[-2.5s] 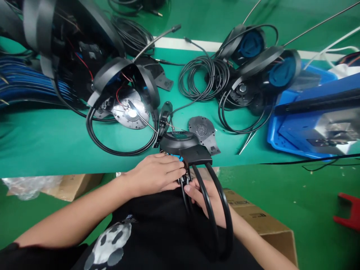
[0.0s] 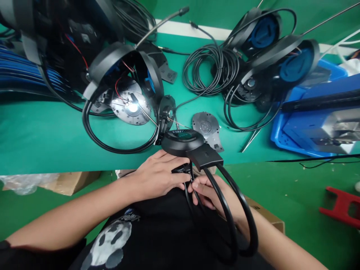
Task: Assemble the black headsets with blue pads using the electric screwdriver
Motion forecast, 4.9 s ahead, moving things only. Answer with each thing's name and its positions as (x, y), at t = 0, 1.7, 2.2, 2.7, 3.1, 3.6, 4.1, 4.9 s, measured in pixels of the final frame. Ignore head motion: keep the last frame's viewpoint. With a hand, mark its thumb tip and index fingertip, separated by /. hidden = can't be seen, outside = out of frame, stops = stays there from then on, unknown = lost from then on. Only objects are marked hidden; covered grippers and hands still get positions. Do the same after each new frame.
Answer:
black headset with blue earcup inserts: (194, 156) hidden (186, 152) stops
black and blue headband pad: hidden hidden hidden hidden (272, 154) outside outside (349, 161)
round black earcup cover plate: (206, 129) (206, 129) (206, 129) (206, 129) (207, 126) (229, 171) (232, 173) (232, 170)
left hand: (187, 184)/(186, 180) (29, 116)/(28, 105) unknown

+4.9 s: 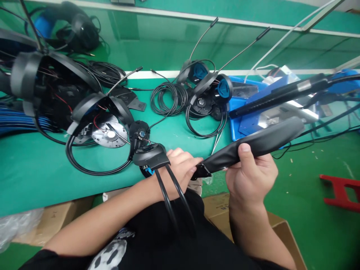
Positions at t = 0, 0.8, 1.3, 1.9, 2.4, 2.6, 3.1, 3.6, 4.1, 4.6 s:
black headset with blue earcup inserts: (154, 160) (154, 160) (154, 160) (154, 160) (158, 168) (159, 170) (162, 162) (162, 162) (165, 161) (154, 158)
black and blue headband pad: (254, 146) (244, 149) (241, 154) (210, 183) (185, 205) (199, 244) (196, 235) (199, 232) (197, 232) (209, 242)
round black earcup cover plate: (199, 171) (197, 173) (191, 171) (184, 169) (178, 167) (176, 177) (169, 176) (173, 175) (167, 176) (156, 172)
left hand: (194, 169)/(203, 163) (202, 176)/(192, 178) (198, 183)/(194, 180) unknown
right hand: (243, 145)/(242, 147) (244, 144)/(239, 152) (241, 161)/(229, 163) unknown

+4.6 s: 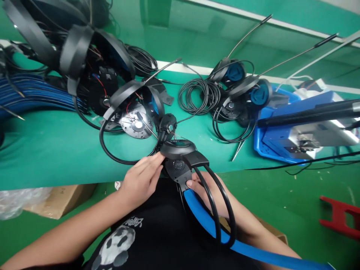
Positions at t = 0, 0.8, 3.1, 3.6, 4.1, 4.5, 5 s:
black headset with blue earcup inserts: (184, 156) (187, 157) (83, 227) (221, 178) (242, 178) (222, 171) (230, 175)
black and blue headband pad: (236, 248) (228, 239) hidden (202, 98) (241, 183) (222, 189) (216, 188)
round black earcup cover plate: (179, 170) (176, 166) (82, 155) (221, 172) (222, 166) (222, 162) (230, 163)
left hand: (159, 168)/(168, 156) (161, 167)/(167, 164) (59, 151)/(60, 128) (240, 159)/(229, 142) unknown
right hand: (189, 183)/(195, 188) (184, 175)/(191, 183) (211, 179)/(201, 179) (317, 171)/(308, 165) (242, 162)/(235, 160) (237, 176)/(228, 176) (230, 130)/(225, 135)

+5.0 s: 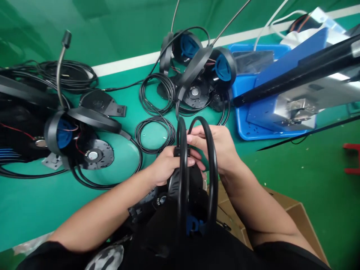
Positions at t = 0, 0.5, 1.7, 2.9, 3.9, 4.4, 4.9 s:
black headset with blue earcup inserts: (190, 195) (195, 196) (196, 206) (190, 179) (196, 183) (195, 179) (192, 178)
black and blue headband pad: (169, 221) (174, 218) (184, 242) (191, 196) (194, 199) (196, 199) (195, 197)
round black earcup cover plate: (191, 178) (193, 182) hidden (200, 178) (197, 173) (193, 172) (190, 173)
black electric screwdriver: (301, 73) (301, 73) (301, 73) outside (330, 137) (291, 174) (270, 163)
left hand: (198, 163)/(199, 160) (201, 163)/(202, 162) (202, 190)/(217, 180) (208, 161)/(204, 148) (206, 158)/(203, 150) (202, 157)/(201, 147) (201, 156)/(199, 151)
right hand: (182, 138)/(183, 141) (178, 144)/(176, 139) (178, 184)/(179, 163) outside unknown

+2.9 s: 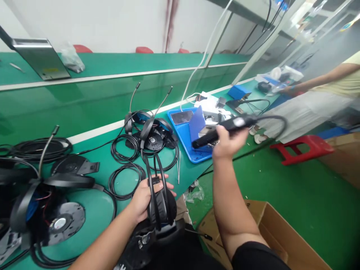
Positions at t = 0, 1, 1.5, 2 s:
round black earcup cover plate: (168, 202) (165, 200) (163, 200) (160, 201)
black electric screwdriver: (224, 130) (207, 154) (193, 175) (184, 172)

